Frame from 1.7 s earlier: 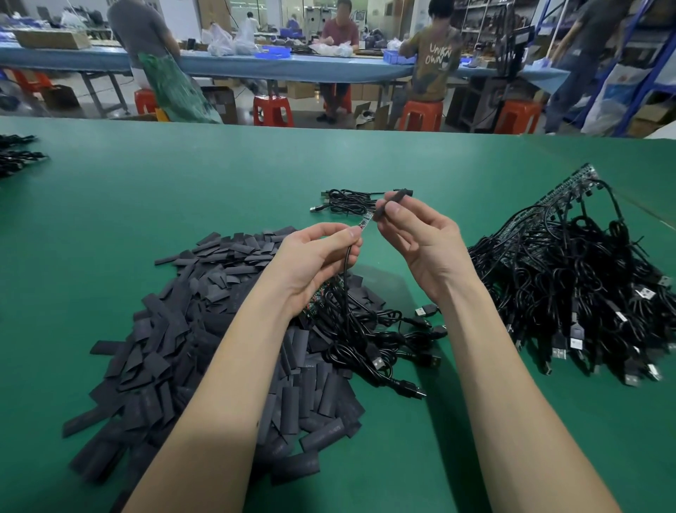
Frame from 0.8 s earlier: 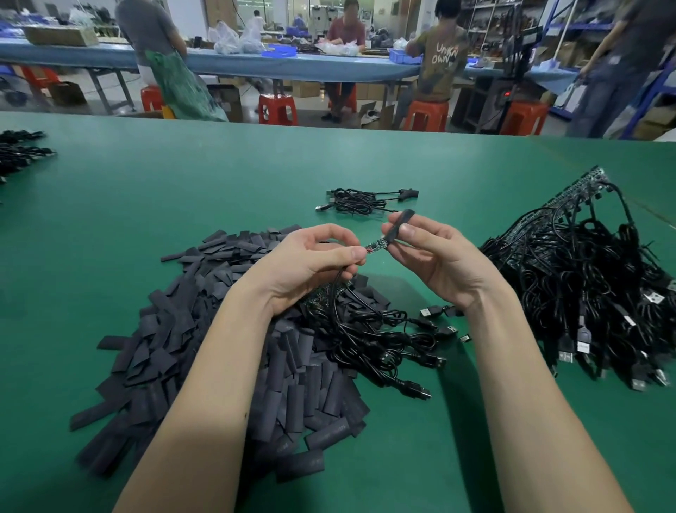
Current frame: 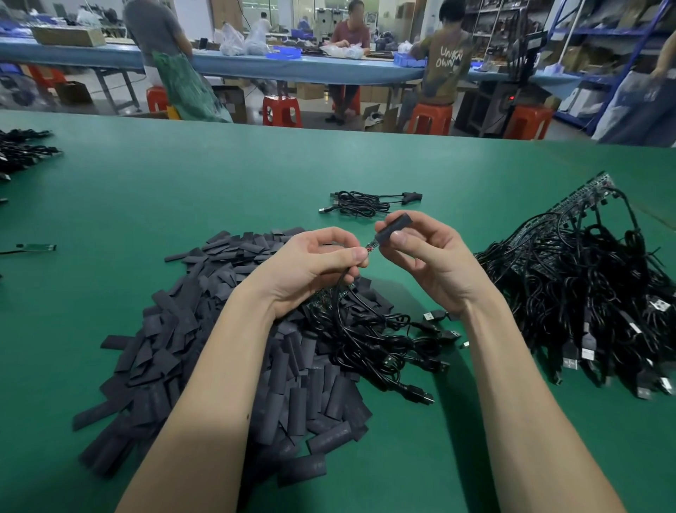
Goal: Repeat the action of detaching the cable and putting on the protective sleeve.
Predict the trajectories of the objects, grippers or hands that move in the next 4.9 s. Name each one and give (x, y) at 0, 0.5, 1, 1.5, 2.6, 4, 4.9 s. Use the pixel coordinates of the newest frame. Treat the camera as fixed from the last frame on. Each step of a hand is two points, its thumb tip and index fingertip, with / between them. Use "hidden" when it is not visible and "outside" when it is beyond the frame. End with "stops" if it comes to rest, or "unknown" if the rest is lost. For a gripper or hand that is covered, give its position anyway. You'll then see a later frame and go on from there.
dark protective sleeve: (393, 228) (391, 231) (390, 233) (390, 233) (380, 225) (407, 226) (401, 226)
black USB cable with small circuit board: (349, 317) (348, 313) (349, 312) (349, 312) (350, 304) (375, 211) (360, 205)
left hand: (365, 257)/(359, 252) (375, 248)/(366, 246) (373, 251)/(373, 248) (378, 252)/(368, 242) (372, 243)/(368, 241) (370, 221)/(363, 209) (351, 232)/(350, 240)
right hand: (390, 241)/(389, 221) (389, 239)/(383, 228) (390, 231)/(382, 230) (387, 236)/(379, 233) (378, 224)/(379, 206) (425, 239)/(422, 240) (333, 272)/(338, 281)

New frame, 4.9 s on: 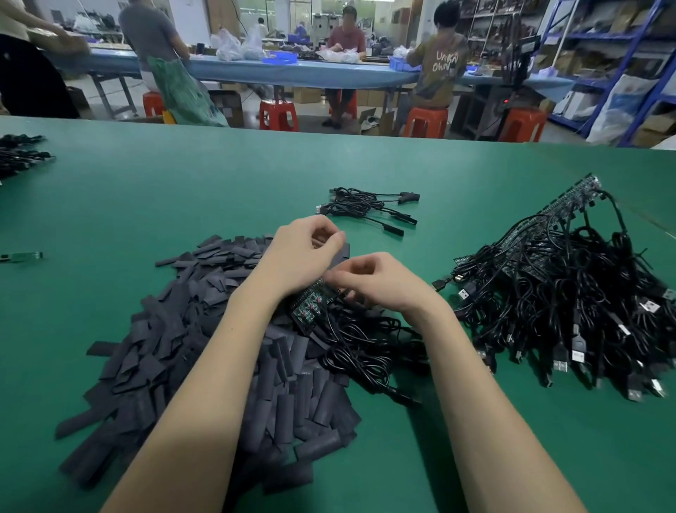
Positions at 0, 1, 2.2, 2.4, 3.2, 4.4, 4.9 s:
black USB cable with small circuit board: hidden (375, 303) (346, 295) (344, 294) (343, 310) stops
bunch of black cables on a circuit board strip: (354, 338) (343, 312) (331, 323) stops
left hand: (341, 236)/(341, 244) (361, 247)/(366, 243) (347, 231)/(340, 225) (345, 226)/(335, 219) (366, 248)/(357, 245) (365, 259)/(362, 245) (361, 259)/(355, 245)
right hand: (323, 277)/(329, 285) (361, 249)/(356, 244) (367, 241)/(364, 244) (354, 297)/(359, 296) (374, 242)/(384, 238) (384, 228)/(378, 226) (385, 230)/(377, 222)

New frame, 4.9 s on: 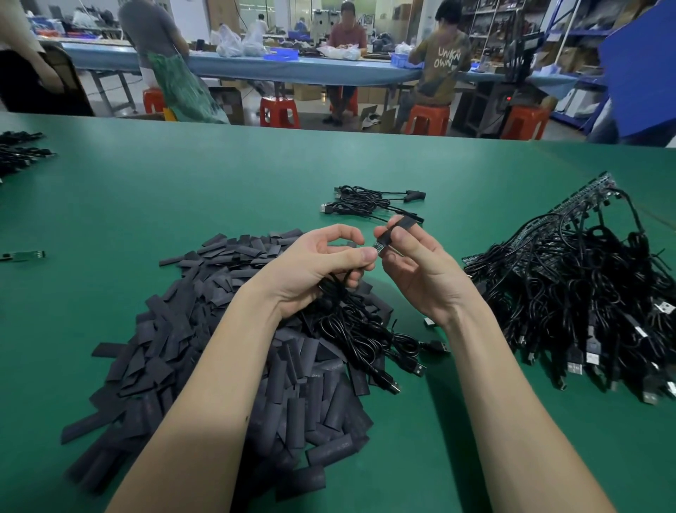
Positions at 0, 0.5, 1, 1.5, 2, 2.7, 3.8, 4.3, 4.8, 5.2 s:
dark protective sleeve: (395, 232) (390, 230) (388, 236) (388, 235) (382, 241) (373, 236) (375, 237) (378, 236) (439, 218) (413, 184)
black USB cable with small circuit board: (351, 312) (353, 311) (358, 307) (359, 307) (358, 306) (358, 303) (361, 300) (368, 292) (404, 246) (377, 181)
left hand: (372, 259)/(365, 245) (372, 249)/(355, 238) (373, 253)/(376, 242) (378, 255)/(374, 248) (377, 263)/(367, 255) (370, 259)/(362, 253) (371, 254)/(364, 250) (377, 249)/(365, 238) (406, 265)/(389, 253) (362, 189)/(367, 187)
right hand: (399, 230)/(389, 221) (383, 236)/(377, 227) (390, 228)/(386, 229) (384, 233)/(379, 235) (375, 242)/(368, 245) (371, 233)/(370, 222) (372, 230)/(374, 218) (378, 224)/(380, 216) (449, 207)/(451, 204) (411, 246)/(402, 250)

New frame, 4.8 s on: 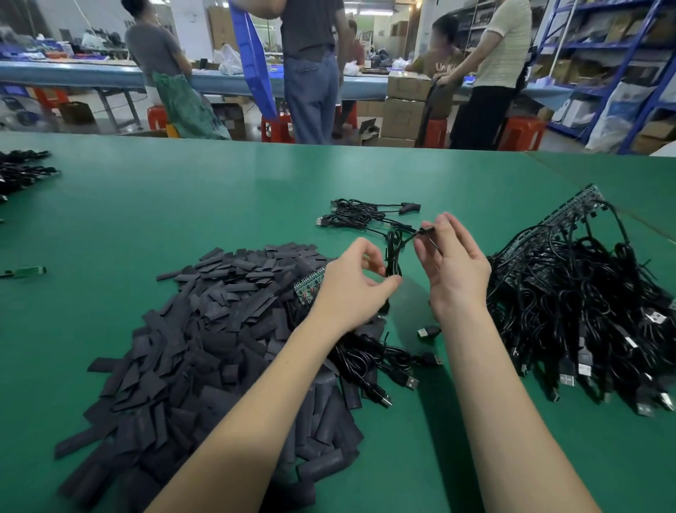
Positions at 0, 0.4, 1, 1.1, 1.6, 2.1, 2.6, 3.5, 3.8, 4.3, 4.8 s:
dark protective sleeve: (428, 232) (404, 198) (401, 228) (401, 228) (401, 228) (401, 228) (401, 228) (401, 228) (401, 228) hidden hidden
dark protective sleeve: hidden hidden hidden hidden hidden hidden hidden hidden hidden (357, 257) (363, 242)
black USB cable with small circuit board: (393, 259) (367, 195) (360, 217) stops
black USB cable with small circuit board: hidden hidden hidden hidden hidden hidden (365, 311) (343, 315) (341, 320) stops
bunch of black cables on a circuit board strip: (352, 352) (352, 352) (352, 352) (352, 352) (334, 338) (358, 315) (357, 322) (348, 340) stops
left hand: (397, 277)/(380, 266) (355, 203)/(360, 201) (352, 230)/(349, 225) (355, 230)/(351, 228) (333, 229)/(331, 243) (362, 236)/(358, 232) (368, 245)/(374, 239) (350, 258)/(347, 248) (340, 258)/(335, 250) (342, 264)/(340, 255) (344, 261)/(345, 253)
right hand: (438, 220)/(440, 217) (403, 258)/(395, 262) (385, 260)/(376, 274) (383, 263)/(374, 276) (317, 271)/(324, 279) (365, 240)/(365, 235) (370, 237)/(366, 239) (350, 238)/(350, 240) (349, 278)/(350, 278) (357, 259)/(360, 259) (362, 249)/(360, 235)

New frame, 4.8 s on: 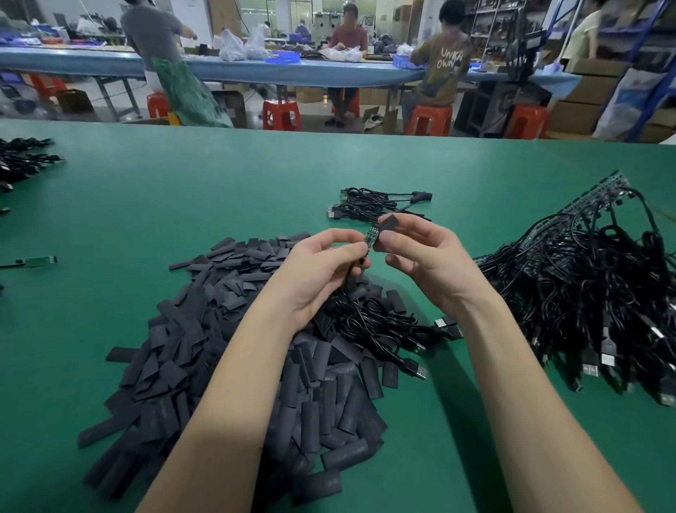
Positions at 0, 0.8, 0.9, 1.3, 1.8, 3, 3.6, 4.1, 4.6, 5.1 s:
dark protective sleeve: (386, 230) (393, 224) (393, 226) (397, 247) (400, 254) (390, 243) (376, 240) (370, 247) (367, 223) (365, 224)
black USB cable with small circuit board: (361, 311) (361, 316) (362, 316) (364, 319) (365, 320) (366, 318) (366, 311) (358, 308) (365, 301) (366, 293)
left hand: (364, 249)/(365, 241) (365, 254)/(368, 248) (364, 257)/(368, 250) (366, 270)/(370, 260) (366, 269)/(358, 259) (381, 265)/(378, 254) (374, 259)/(365, 249) (371, 262)/(360, 254) (354, 247)/(352, 244) (351, 244)/(351, 243)
right hand: (384, 237)/(381, 223) (391, 231)/(392, 220) (392, 233)/(391, 221) (398, 251)/(393, 237) (404, 264)/(397, 244) (390, 248)/(382, 240) (377, 232)/(376, 213) (373, 238)/(372, 224) (361, 282)/(353, 276) (372, 290)/(363, 281)

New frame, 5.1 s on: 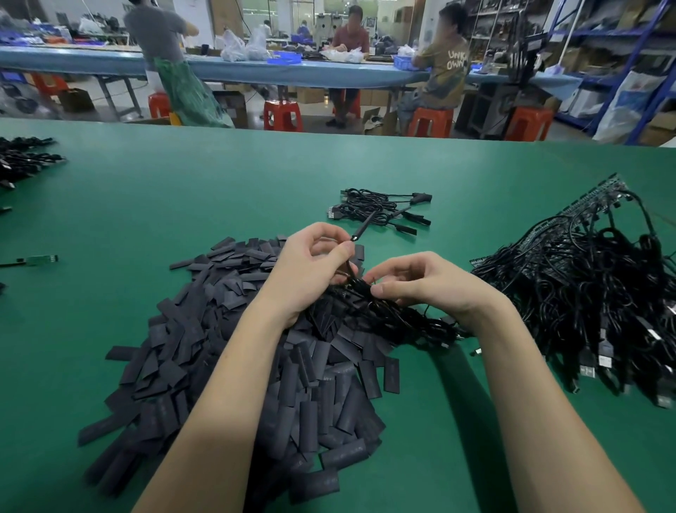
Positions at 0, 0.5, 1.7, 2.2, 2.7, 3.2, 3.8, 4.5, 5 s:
dark protective sleeve: (364, 225) (361, 235) (415, 228) (412, 230) (412, 230) (412, 230) hidden hidden hidden
black USB cable with small circuit board: (365, 294) (360, 299) (352, 210) (353, 212) (364, 218) stops
black USB cable with small circuit board: hidden hidden hidden hidden hidden hidden hidden (412, 312) (393, 314)
bunch of black cables on a circuit board strip: (382, 320) (382, 320) (397, 312) (394, 314) (384, 312) (391, 310) (398, 313) (401, 317) (385, 317)
left hand: (350, 245)/(350, 244) (346, 253)/(346, 251) (396, 218)/(401, 219) (393, 237)/(397, 226) (359, 240)/(361, 241) (349, 239)/(349, 234) (371, 241)/(365, 234) (377, 242)/(378, 234) (368, 226)/(362, 229)
right hand: (371, 291)/(363, 281) (374, 316)/(372, 301) (373, 278)/(369, 283) (373, 278)/(370, 284) (373, 277)/(373, 281) (365, 272)/(366, 262) (379, 235)/(379, 243) (385, 238)/(381, 242) (378, 227)/(379, 231)

